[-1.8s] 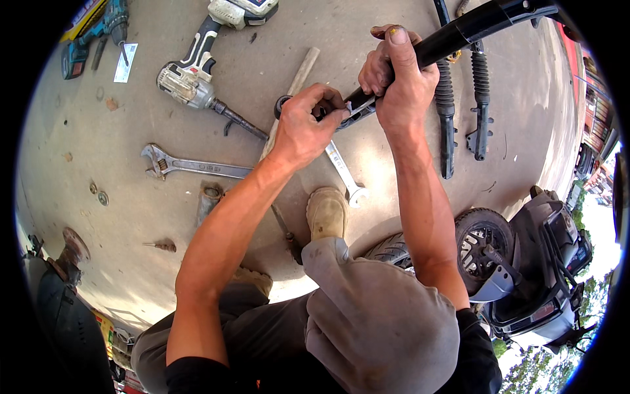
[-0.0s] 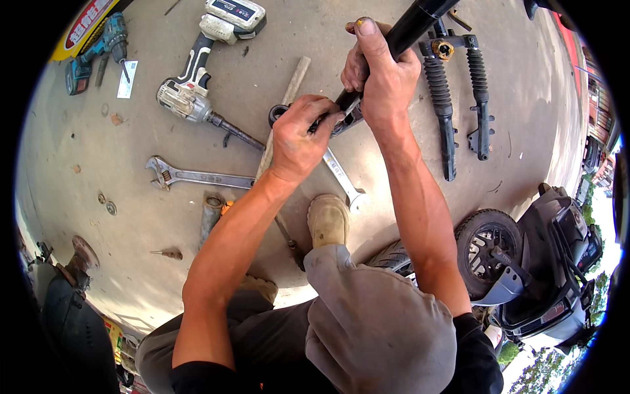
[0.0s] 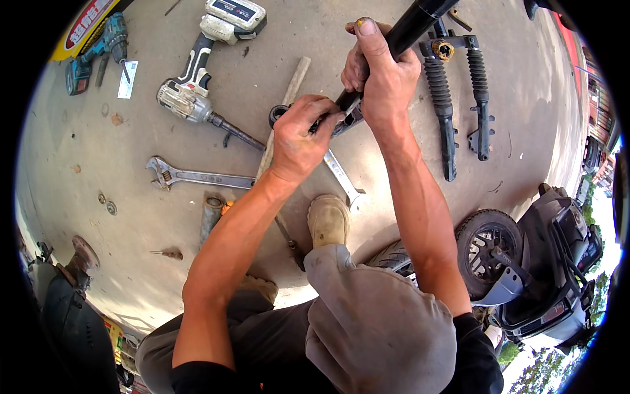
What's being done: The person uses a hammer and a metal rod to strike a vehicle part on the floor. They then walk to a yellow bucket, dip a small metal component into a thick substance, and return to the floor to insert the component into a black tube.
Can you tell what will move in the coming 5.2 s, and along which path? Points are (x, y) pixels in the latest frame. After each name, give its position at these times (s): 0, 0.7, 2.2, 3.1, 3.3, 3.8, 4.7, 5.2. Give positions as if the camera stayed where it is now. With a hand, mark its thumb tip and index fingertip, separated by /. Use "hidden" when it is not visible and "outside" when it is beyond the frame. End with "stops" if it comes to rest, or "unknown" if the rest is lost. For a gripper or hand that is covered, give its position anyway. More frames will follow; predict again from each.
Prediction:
black steering stem with fork yoke: (386, 49) (388, 43) (390, 43) (380, 49) (372, 60) (359, 90) (278, 124) (257, 142)
left hand: (336, 115)/(333, 108) (338, 116)/(330, 103) (331, 116)/(328, 108) (356, 143)/(356, 142) (370, 164)/(368, 159) (304, 187)/(306, 171) (227, 149)/(244, 150) (228, 148)/(230, 144)
right hand: (365, 19)/(350, 32) (363, 15)/(349, 27) (364, 18)/(349, 28) (362, 13)/(349, 23) (360, 16)/(345, 25) (348, 25)/(335, 39) (332, 105)/(327, 102) (278, 153)/(264, 132)

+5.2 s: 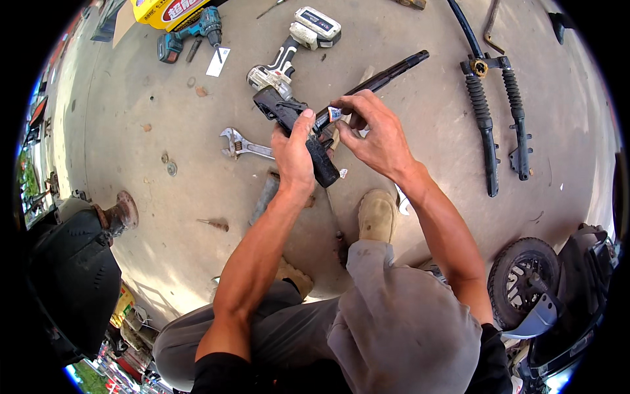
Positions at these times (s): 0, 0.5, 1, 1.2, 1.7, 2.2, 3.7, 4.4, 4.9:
black steering stem with fork yoke: (330, 114) (335, 118) (335, 119) (334, 118) (336, 117) (338, 115) (352, 115) (343, 106) (338, 113)
left hand: (307, 111)/(307, 115) (319, 113)/(315, 116) (316, 113)/(315, 117) (317, 112)/(317, 117) (323, 111)/(317, 115) (323, 107)/(315, 112) (346, 114)/(326, 111) (314, 99)/(322, 115) (339, 122)/(322, 114)
right hand: (346, 123)/(338, 103) (346, 125)/(342, 109) (345, 124)/(342, 110) (346, 122)/(341, 108) (352, 122)/(344, 109) (353, 122)/(347, 105) (361, 126)/(359, 103) (378, 115)/(380, 107) (359, 105)/(355, 82)

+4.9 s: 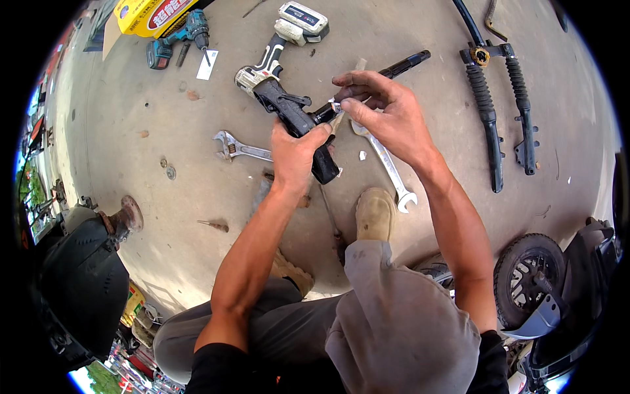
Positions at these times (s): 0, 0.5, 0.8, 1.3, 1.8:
black steering stem with fork yoke: (326, 112) (310, 109) (320, 108) (318, 120) (361, 115)
left hand: (326, 123)/(310, 114) (344, 132)/(310, 105) (350, 136)/(319, 108) (350, 140)/(315, 116) (344, 140)/(323, 126)
right hand: (345, 104)/(341, 80) (319, 109)/(317, 84) (325, 110)/(326, 88) (301, 90)/(317, 94) (478, 97)/(477, 98)

